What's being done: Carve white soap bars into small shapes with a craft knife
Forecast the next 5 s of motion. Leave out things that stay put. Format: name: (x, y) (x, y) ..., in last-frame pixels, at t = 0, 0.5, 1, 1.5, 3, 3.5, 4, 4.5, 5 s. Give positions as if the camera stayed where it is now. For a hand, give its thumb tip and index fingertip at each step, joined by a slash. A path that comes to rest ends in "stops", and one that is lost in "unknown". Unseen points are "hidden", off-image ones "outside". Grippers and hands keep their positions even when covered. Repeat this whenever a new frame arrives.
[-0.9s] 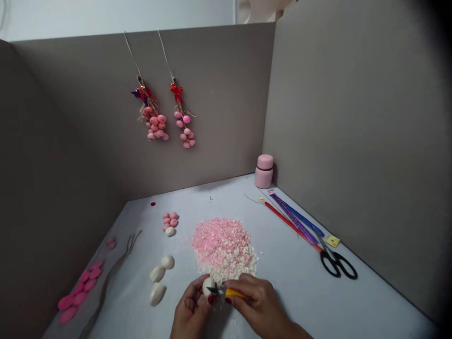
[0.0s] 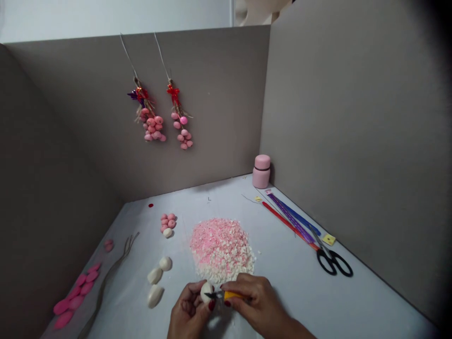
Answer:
yellow-handled craft knife: (227, 295) (227, 298) (228, 294) (228, 290) (226, 293) (227, 292) (227, 289) (235, 277) (227, 293)
left hand: (214, 299)/(208, 288) (212, 300)/(206, 284) (212, 298)/(207, 285) (211, 296)/(208, 285) (210, 294)/(209, 281) stops
right hand: (225, 297)/(217, 292) (225, 301)/(216, 293) (225, 298)/(216, 293) (226, 293)/(217, 288) (226, 296)/(218, 292) (226, 295)/(218, 288) (226, 291)/(218, 289) (234, 276)/(227, 272) (227, 295)/(218, 290)

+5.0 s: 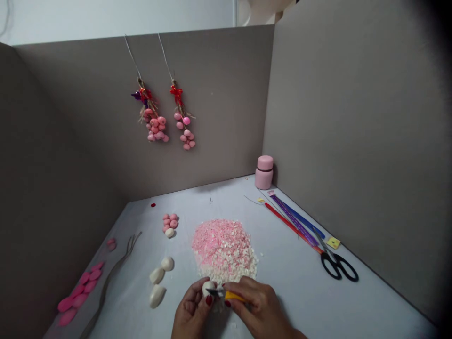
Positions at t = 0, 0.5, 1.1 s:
white soap piece: (209, 289) (213, 298) (210, 293)
yellow-handled craft knife: (229, 295) (238, 276) (228, 299)
right hand: (229, 298)/(220, 291) (233, 279)/(227, 279) (227, 303)/(219, 300)

